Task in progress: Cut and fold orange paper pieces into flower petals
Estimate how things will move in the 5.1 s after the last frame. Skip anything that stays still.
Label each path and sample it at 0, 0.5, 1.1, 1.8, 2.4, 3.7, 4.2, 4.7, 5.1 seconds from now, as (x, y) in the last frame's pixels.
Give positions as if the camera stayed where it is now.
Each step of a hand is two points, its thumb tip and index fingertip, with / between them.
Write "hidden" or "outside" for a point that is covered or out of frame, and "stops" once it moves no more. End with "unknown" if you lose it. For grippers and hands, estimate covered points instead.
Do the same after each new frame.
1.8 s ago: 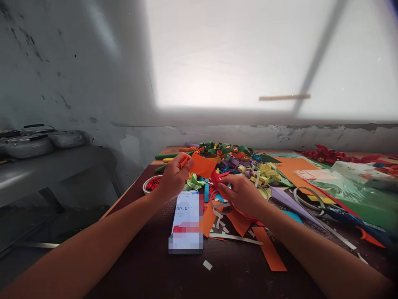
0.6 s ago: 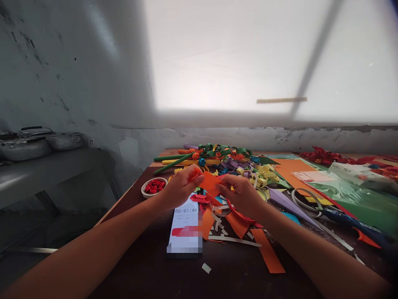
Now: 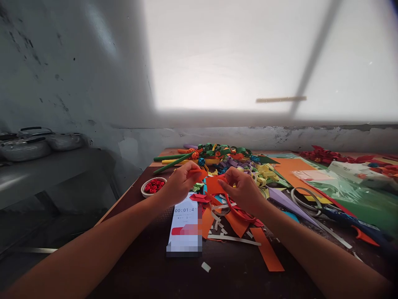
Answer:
orange paper square: (215, 184) (219, 192) (219, 191) (212, 174) (213, 178) (214, 177) (219, 177) (215, 175) (216, 179)
small orange paper piece: (198, 174) (199, 174) (201, 185) (209, 189) stops
left hand: (203, 172)/(201, 176) (200, 170)/(202, 169) (203, 178)/(207, 175) (209, 181)/(210, 181) (215, 179)/(203, 182) (215, 179)/(206, 168) (219, 183)/(209, 169) (213, 180)/(206, 167) (213, 182)/(210, 175)
right hand: (221, 182)/(230, 185) (222, 182)/(220, 179) (220, 178)/(221, 179) (217, 192)/(218, 181) (222, 178)/(225, 179) (222, 177)/(225, 171) (217, 184)/(218, 166) (232, 166)/(228, 166) (227, 170)/(221, 176)

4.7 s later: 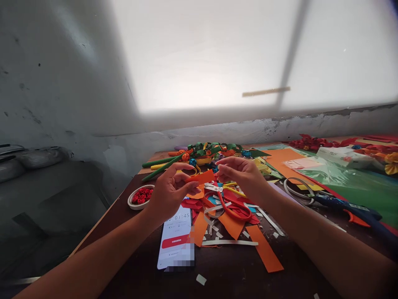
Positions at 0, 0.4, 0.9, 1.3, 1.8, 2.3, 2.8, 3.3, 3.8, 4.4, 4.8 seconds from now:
left hand: (201, 184)/(193, 170) (201, 185)/(198, 178) (200, 188)/(204, 179) (207, 192)/(213, 191) (206, 188)/(203, 186) (207, 185)/(190, 163) (207, 184)/(191, 159) (206, 183)/(193, 160) (204, 183)/(203, 189) stops
right hand: (219, 166)/(217, 166) (214, 171)/(210, 177) (209, 181)/(212, 177) (210, 180)/(219, 178) (209, 185)/(209, 166) (207, 187)/(206, 169) (207, 185)/(207, 169) (207, 188)/(207, 169) (207, 191)/(207, 171) (206, 191)/(206, 171) (205, 195)/(205, 175)

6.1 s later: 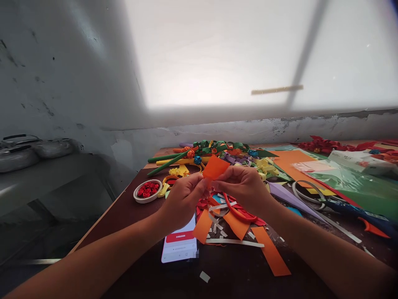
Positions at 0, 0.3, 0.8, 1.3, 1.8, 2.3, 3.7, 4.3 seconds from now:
orange paper square: (215, 169) (215, 167) (213, 169) (208, 184) (208, 182) (208, 179) (209, 176) (211, 175)
left hand: (209, 179)/(209, 195) (214, 183)/(212, 193) (215, 182)/(212, 192) (204, 186)/(202, 194) (207, 175)/(200, 187) (217, 189)/(207, 177) (208, 180)/(201, 155) (212, 187)/(206, 160)
right hand: (212, 190)/(217, 186) (213, 189)/(218, 183) (213, 186)/(222, 173) (218, 191)/(211, 192) (211, 193)/(211, 192) (212, 191)/(217, 179) (212, 195)/(209, 193) (211, 191)/(215, 187)

